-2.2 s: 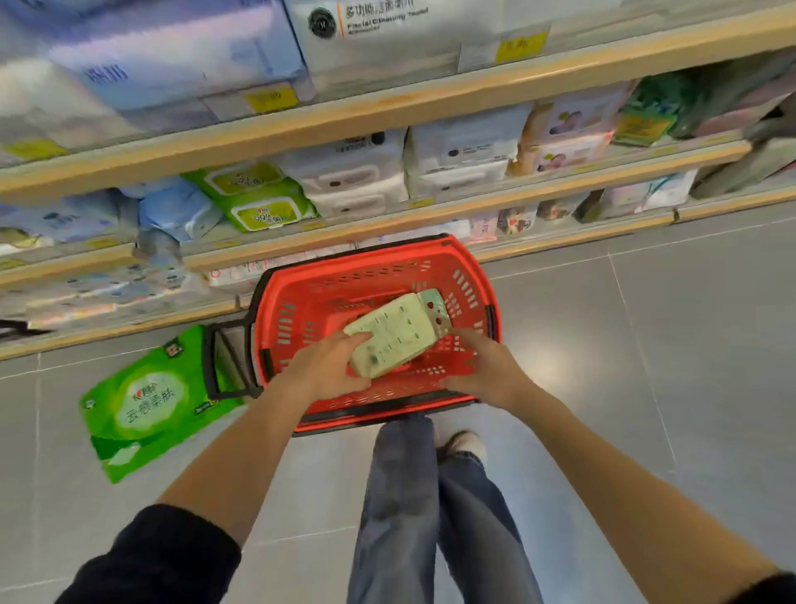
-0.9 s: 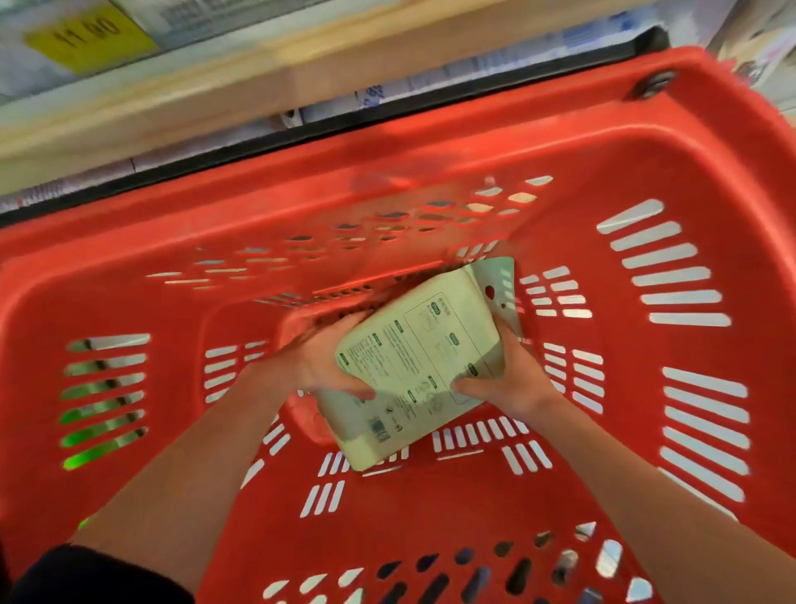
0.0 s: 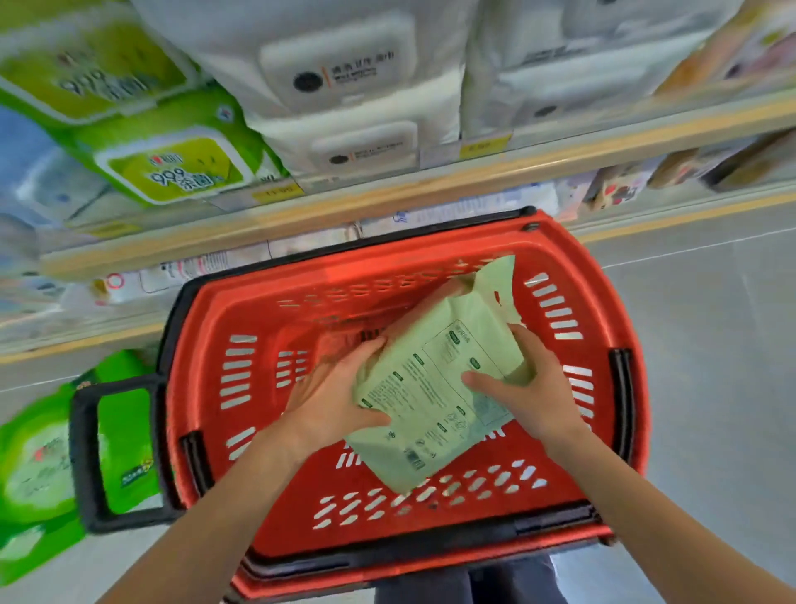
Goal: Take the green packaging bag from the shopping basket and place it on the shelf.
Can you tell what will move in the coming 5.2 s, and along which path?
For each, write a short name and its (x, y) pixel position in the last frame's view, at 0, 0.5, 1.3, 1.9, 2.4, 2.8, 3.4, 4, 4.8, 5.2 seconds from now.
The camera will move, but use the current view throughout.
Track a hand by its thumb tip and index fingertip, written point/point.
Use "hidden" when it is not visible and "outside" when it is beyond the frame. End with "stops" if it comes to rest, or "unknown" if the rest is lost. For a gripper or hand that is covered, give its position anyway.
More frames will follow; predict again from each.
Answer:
light green avocado-print cotton towel bag: (435, 380) (500, 332) hidden hidden hidden hidden hidden hidden hidden hidden
left hand: (393, 419)/(383, 332) (445, 525)/(319, 255) unknown
right hand: (455, 378)/(489, 326) (620, 370)/(687, 147) unknown

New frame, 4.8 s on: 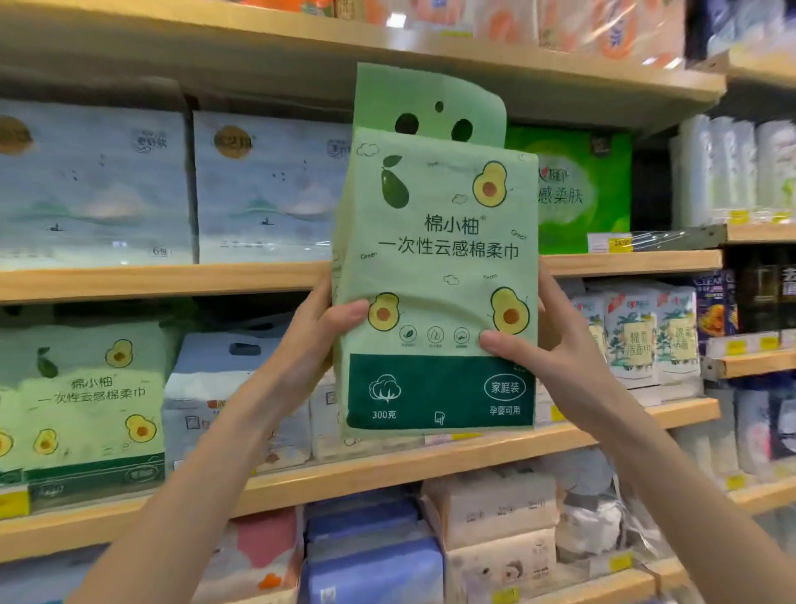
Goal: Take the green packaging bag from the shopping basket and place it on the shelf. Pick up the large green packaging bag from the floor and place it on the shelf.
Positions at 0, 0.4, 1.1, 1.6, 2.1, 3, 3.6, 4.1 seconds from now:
light green avocado-print cotton towel bag: (438, 268) (471, 115) (464, 143) (447, 188) (433, 195) (435, 196) (441, 189) hidden
left hand: (369, 314)/(378, 272) (419, 153)/(415, 118) (421, 177)/(420, 134) (413, 206)/(406, 175) (411, 226)/(379, 154) (389, 210)/(374, 161) (160, 279)/(157, 226) unknown
right hand: (478, 337)/(508, 245) (499, 174)/(528, 97) (473, 188)/(504, 116) (460, 220)/(461, 164) (446, 232)/(445, 192) (448, 214)/(450, 191) (317, 276)/(316, 234) unknown

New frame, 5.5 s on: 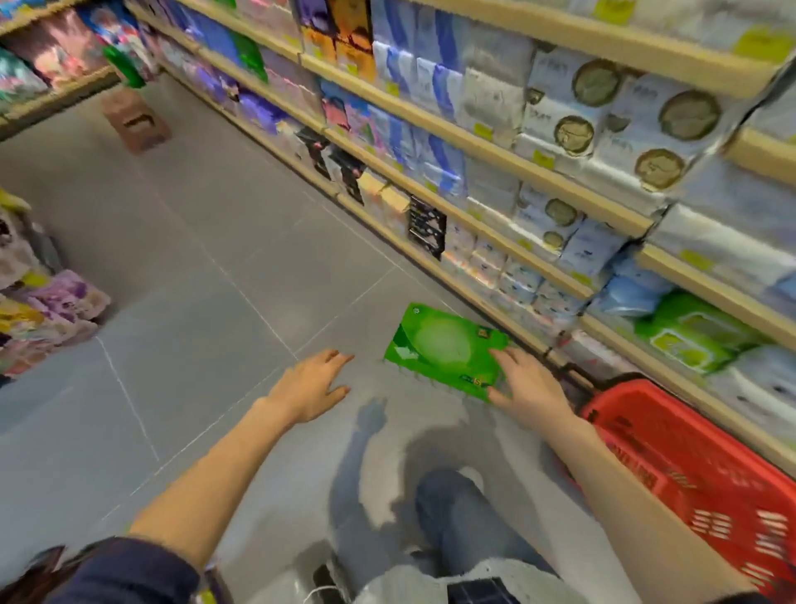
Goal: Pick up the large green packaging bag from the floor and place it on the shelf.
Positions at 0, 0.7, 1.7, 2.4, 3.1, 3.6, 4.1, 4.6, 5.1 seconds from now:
large bright green tissue multipack: (445, 349) (445, 349) (447, 352) (446, 348) (455, 225) (501, 84) hidden hidden hidden
left hand: (349, 382)/(350, 348) (372, 313)/(379, 294) (412, 344)/(413, 322) (410, 338)/(417, 314) (394, 214)/(409, 164) (360, 64)/outside unknown
right hand: (484, 390)/(491, 349) (487, 374)/(504, 350) (470, 370)/(485, 346) (470, 367)/(487, 340) (488, 264)/(526, 213) (526, 184)/(646, 31) unknown

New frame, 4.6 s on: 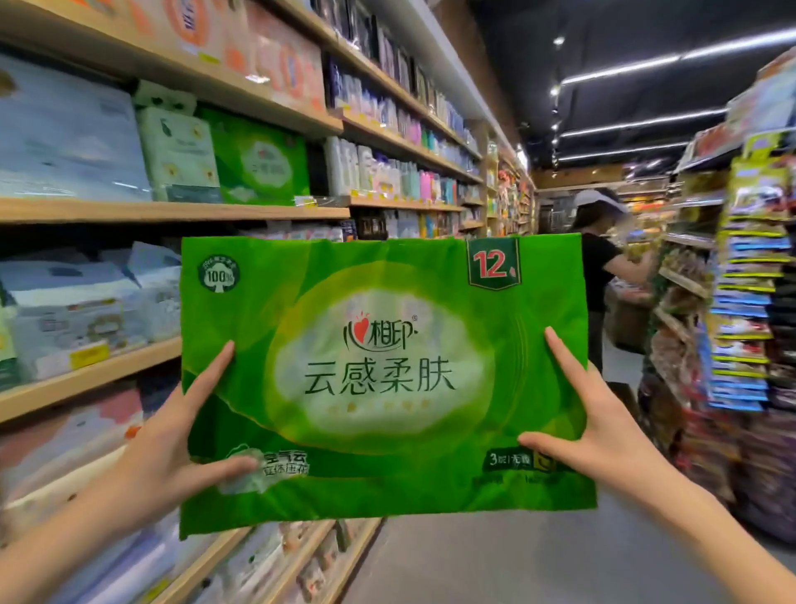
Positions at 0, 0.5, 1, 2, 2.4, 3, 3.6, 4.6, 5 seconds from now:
large bright green tissue multipack: (387, 380) (426, 287) (421, 252) (339, 189) (333, 147) (303, 146) (291, 151) (294, 158) (293, 160)
left hand: (263, 475)/(238, 338) (364, 325)/(348, 258) (370, 288)/(367, 235) (315, 225)/(317, 178) (306, 181)/(319, 140) (282, 176)/(286, 133) (276, 188)/(275, 147) (278, 189)/(279, 148) (287, 173)/(268, 146)
right hand: (513, 442)/(543, 326) (499, 327)/(520, 260) (473, 284)/(489, 239) (382, 216)/(392, 187) (359, 183)/(383, 157) (333, 179)/(352, 151) (329, 180)/(341, 148) (328, 188)/(338, 162) (322, 153)/(336, 125)

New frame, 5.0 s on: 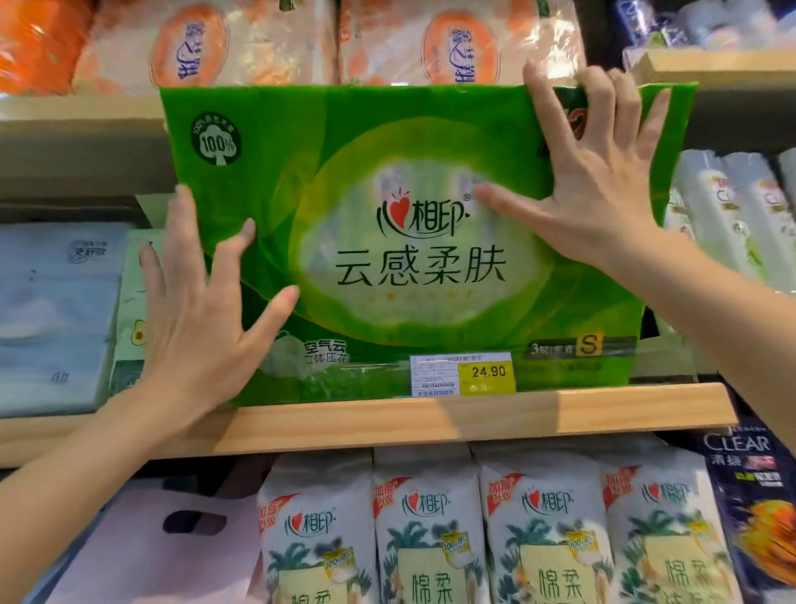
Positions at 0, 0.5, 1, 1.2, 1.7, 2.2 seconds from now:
large bright green tissue multipack: (423, 247) (421, 244) (423, 243) (425, 244) (429, 277) (431, 274)
left hand: (297, 287)/(252, 221) (402, 178)/(361, 64) (403, 178)/(360, 75) (402, 177)/(363, 69) (394, 227)/(372, 165) (388, 227)/(370, 167)
right hand: (474, 183)/(532, 57) (474, 177)/(531, 68) (473, 176)/(529, 76) (473, 176)/(527, 76) (471, 227)/(491, 164) (470, 225)/(492, 164)

